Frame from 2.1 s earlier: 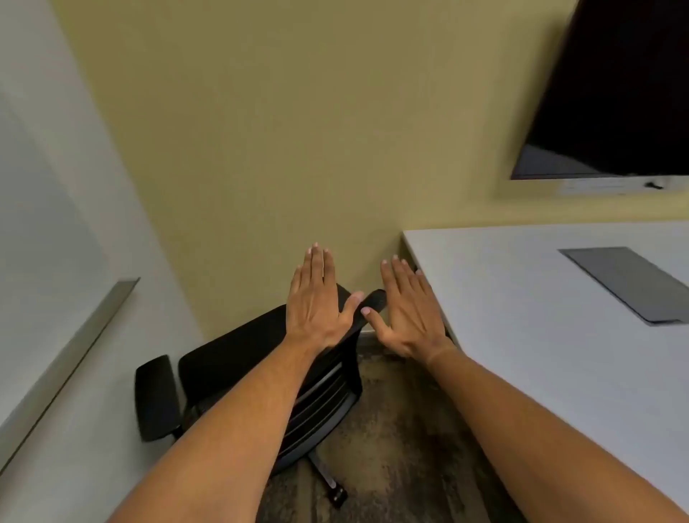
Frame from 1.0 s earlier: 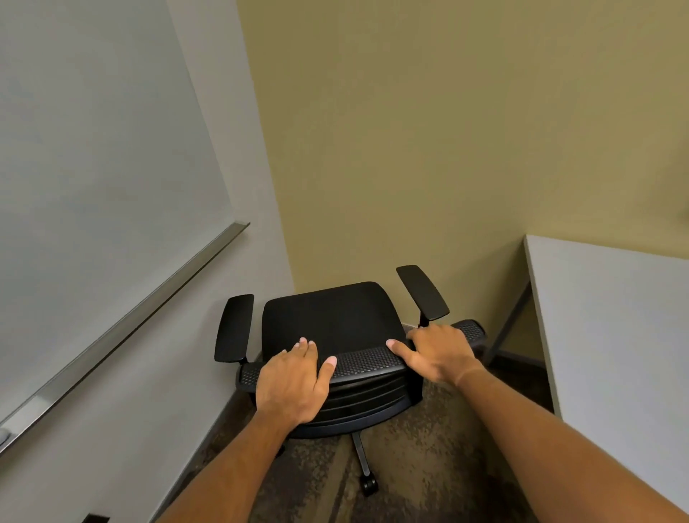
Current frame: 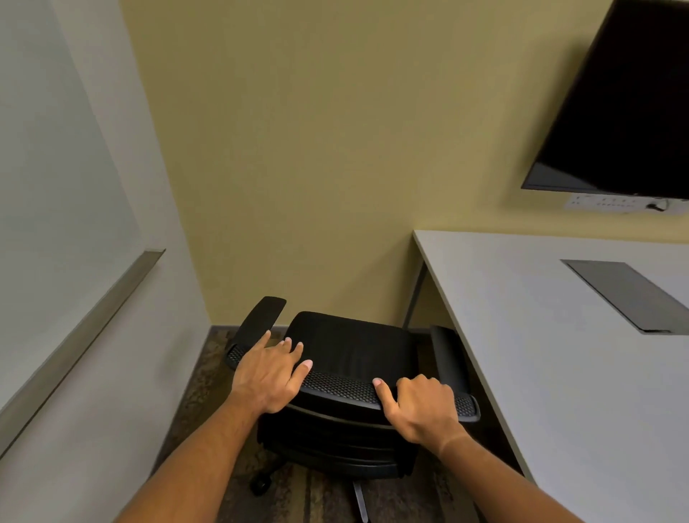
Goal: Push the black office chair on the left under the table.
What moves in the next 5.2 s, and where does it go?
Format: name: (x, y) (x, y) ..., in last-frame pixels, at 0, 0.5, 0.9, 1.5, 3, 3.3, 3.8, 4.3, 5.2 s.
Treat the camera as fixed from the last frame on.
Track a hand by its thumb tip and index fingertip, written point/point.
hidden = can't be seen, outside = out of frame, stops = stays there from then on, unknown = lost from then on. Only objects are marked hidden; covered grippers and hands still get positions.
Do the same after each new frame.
black slatted-back office chair: (342, 404) (380, 387) (403, 356) (400, 326) (407, 312) (412, 309) (417, 304) (417, 303) (423, 324)
left hand: (308, 358)/(301, 339) (357, 325)/(354, 310) (391, 300)/(385, 274) (406, 269)/(407, 251) (418, 244)/(430, 236) (423, 241)/(436, 234) (428, 235)/(439, 230) (425, 232)/(437, 228) (445, 241)/(462, 227)
right hand: (377, 379)/(408, 414) (403, 357)/(427, 379) (416, 320)/(449, 322) (418, 279)/(453, 290) (420, 253)/(457, 267) (424, 247)/(461, 259) (428, 244)/(464, 253) (426, 241)/(460, 248) (448, 250)/(488, 259)

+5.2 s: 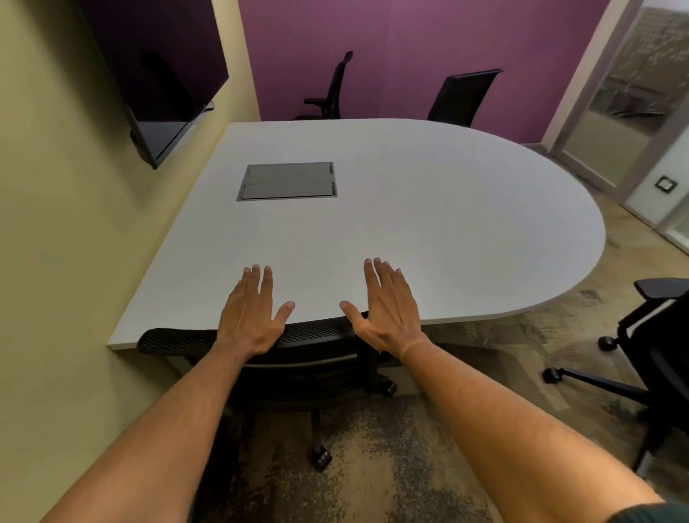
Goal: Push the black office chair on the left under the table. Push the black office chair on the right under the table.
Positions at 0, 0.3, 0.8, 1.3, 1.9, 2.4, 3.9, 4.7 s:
black mesh-back office chair: (662, 356) (662, 356) (662, 356) (662, 356) outside outside outside (670, 372)
left hand: (289, 299)/(263, 265) (394, 270)/(373, 228) (650, 253)/(626, 211) outside outside outside outside/(688, 299) (642, 319)/(616, 288)
right hand: (343, 300)/(370, 258) (444, 277)/(480, 240) outside outside outside outside outside outside

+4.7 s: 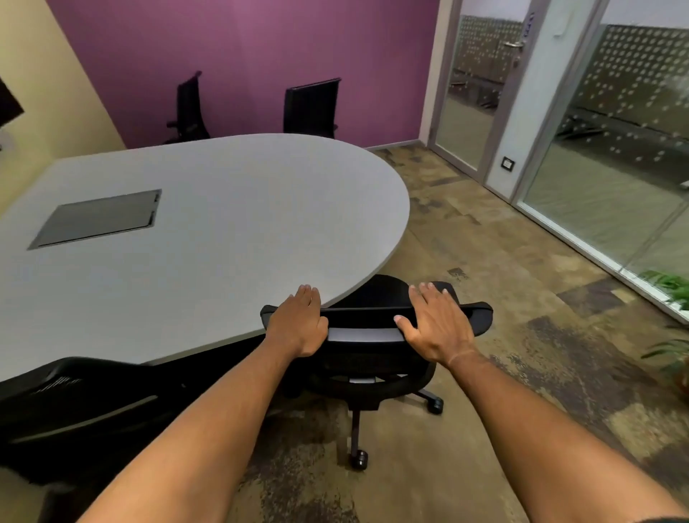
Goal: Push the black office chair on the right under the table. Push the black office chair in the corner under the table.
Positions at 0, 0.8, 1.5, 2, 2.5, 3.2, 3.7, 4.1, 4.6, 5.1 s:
black mesh-back office chair: (366, 356) (331, 360) (332, 348) (335, 353) (337, 345) (331, 326) (326, 322) (326, 326) (328, 346) (328, 346)
left hand: (320, 314)/(313, 287) (278, 332)/(260, 310) (292, 315)/(271, 287) (286, 323)/(265, 296) (296, 314)/(268, 288) (308, 294)/(278, 271) (304, 289)/(273, 266) (308, 292)/(274, 271) (344, 253)/(314, 220) (420, 188)/(398, 155)
right hand: (398, 314)/(414, 284) (355, 310)/(360, 275) (364, 294)/(365, 261) (363, 303)/(362, 273) (369, 294)/(366, 265) (366, 267)/(364, 239) (360, 263)/(359, 235) (357, 264)/(362, 235) (383, 241)/(396, 201) (441, 182)/(461, 145)

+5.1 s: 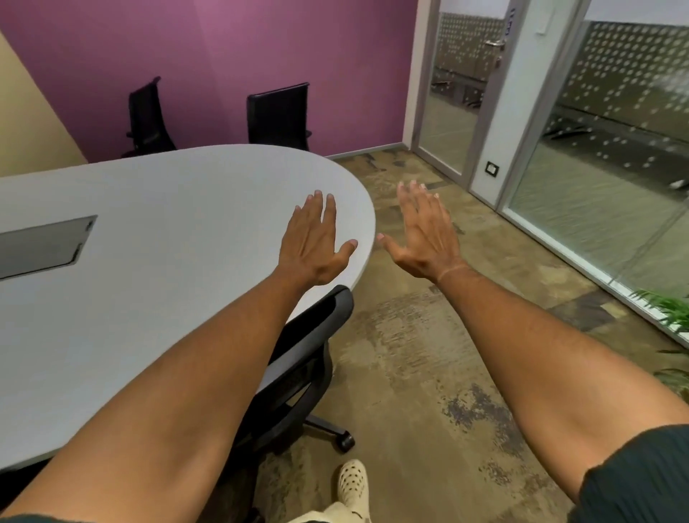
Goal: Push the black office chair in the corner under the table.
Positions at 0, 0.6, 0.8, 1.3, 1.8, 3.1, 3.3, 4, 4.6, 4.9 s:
black mesh-back office chair: (278, 119) (278, 119) (278, 119) (278, 119) (278, 119) (278, 119) (278, 119) (285, 118) (295, 117) (298, 118)
left hand: (354, 238)/(328, 195) (396, 160)/(377, 132) (408, 144)/(390, 119) (424, 118)/(405, 101) (388, 101)/(372, 88) (305, 83)/(289, 76) (290, 84)/(275, 79) (271, 92)/(259, 92) (289, 88)/(278, 90) (295, 90)/(282, 91)
right hand: (380, 232)/(405, 182) (418, 158)/(437, 126) (427, 142)/(444, 112) (439, 115)/(447, 91) (405, 96)/(409, 77) (322, 78)/(318, 66) (310, 80)/(305, 71) (294, 79)/(287, 79) (302, 80)/(295, 79) (305, 81)/(296, 79)

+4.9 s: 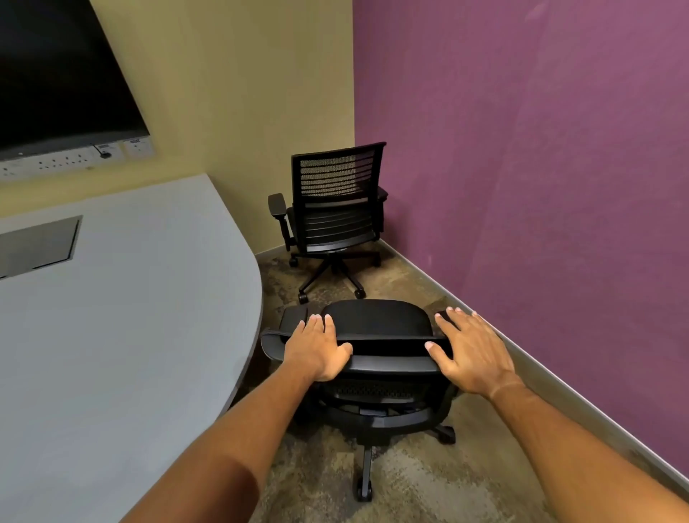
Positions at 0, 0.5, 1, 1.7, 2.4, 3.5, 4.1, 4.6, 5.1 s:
black mesh-back office chair: (377, 377) (378, 359) (368, 352) (342, 340) (335, 320) (324, 284) (326, 275) (329, 270) (332, 255)
left hand: (347, 339)/(326, 311) (368, 326)/(325, 308) (354, 321)/(316, 319) (340, 308)/(294, 309) (340, 285)/(295, 297) (314, 242)/(276, 254) (311, 242)/(277, 254) (315, 242)/(284, 256) (324, 233)/(299, 247)
right hand: (429, 343)/(440, 312) (441, 304)/(436, 281) (428, 282)/(417, 268) (389, 265)/(379, 256) (362, 239)/(350, 233) (329, 209)/(312, 207) (327, 210)/(308, 206) (327, 211)/(306, 208) (324, 201)/(302, 201)

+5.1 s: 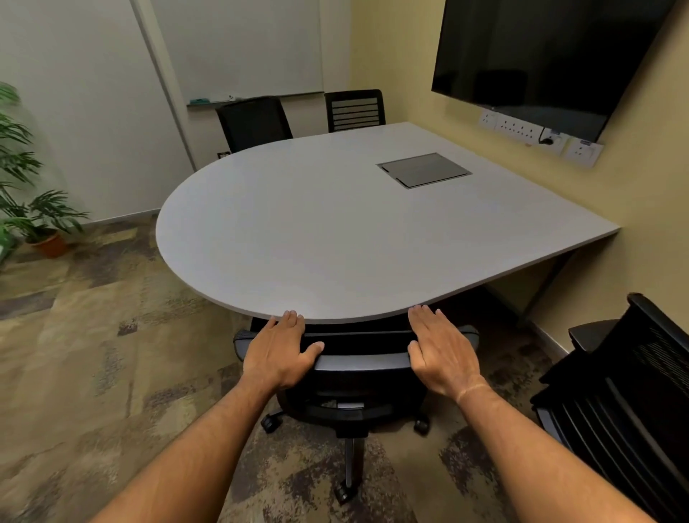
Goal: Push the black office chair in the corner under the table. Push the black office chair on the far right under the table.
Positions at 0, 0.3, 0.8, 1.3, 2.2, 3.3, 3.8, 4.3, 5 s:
black mesh-back office chair: (353, 383) (356, 368) (371, 341) (404, 338) (375, 347) (336, 318) stops
black slatted-back office chair: (624, 404) (624, 404) (624, 404) (624, 404) (624, 404) (624, 404) (624, 404) (624, 404) outside
left hand: (321, 338)/(300, 309) (328, 325)/(307, 296) (341, 306)/(324, 284) (357, 308)/(342, 291) (326, 319)/(307, 290) (298, 283)/(277, 252) (330, 284)/(303, 242) (552, 320)/(538, 265) outside
right hand: (413, 340)/(413, 306) (419, 328)/(419, 300) (434, 311)/(437, 286) (457, 301)/(454, 276) (420, 300)/(413, 269) (373, 282)/(385, 250) (390, 286)/(411, 249) (628, 343)/outside outside

